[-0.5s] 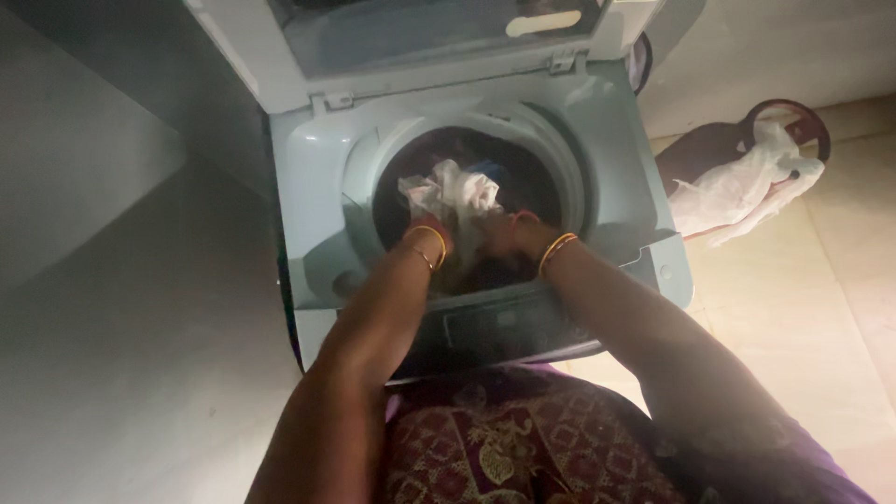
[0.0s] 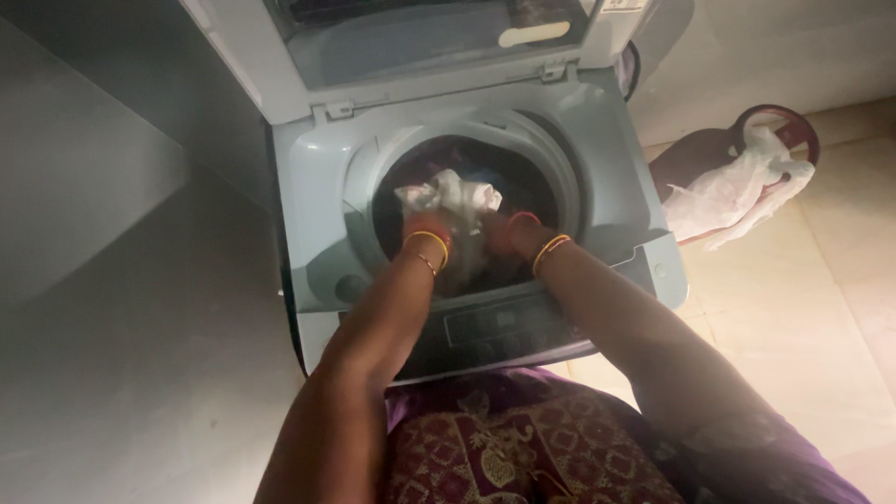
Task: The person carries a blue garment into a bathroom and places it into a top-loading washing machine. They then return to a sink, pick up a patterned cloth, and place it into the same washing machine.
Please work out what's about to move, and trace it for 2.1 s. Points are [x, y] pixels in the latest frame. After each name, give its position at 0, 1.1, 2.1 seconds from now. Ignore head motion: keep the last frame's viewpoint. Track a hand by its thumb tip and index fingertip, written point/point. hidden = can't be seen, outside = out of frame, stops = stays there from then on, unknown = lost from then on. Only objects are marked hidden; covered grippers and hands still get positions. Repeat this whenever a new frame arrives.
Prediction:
pale patterned cloth: [452, 210] [452, 210] [444, 230]
left hand: [443, 236]/[442, 229] [454, 211]/[454, 178] [486, 260]/[470, 213]
right hand: [483, 251]/[480, 223] [481, 211]/[487, 168] [482, 261]/[496, 215]

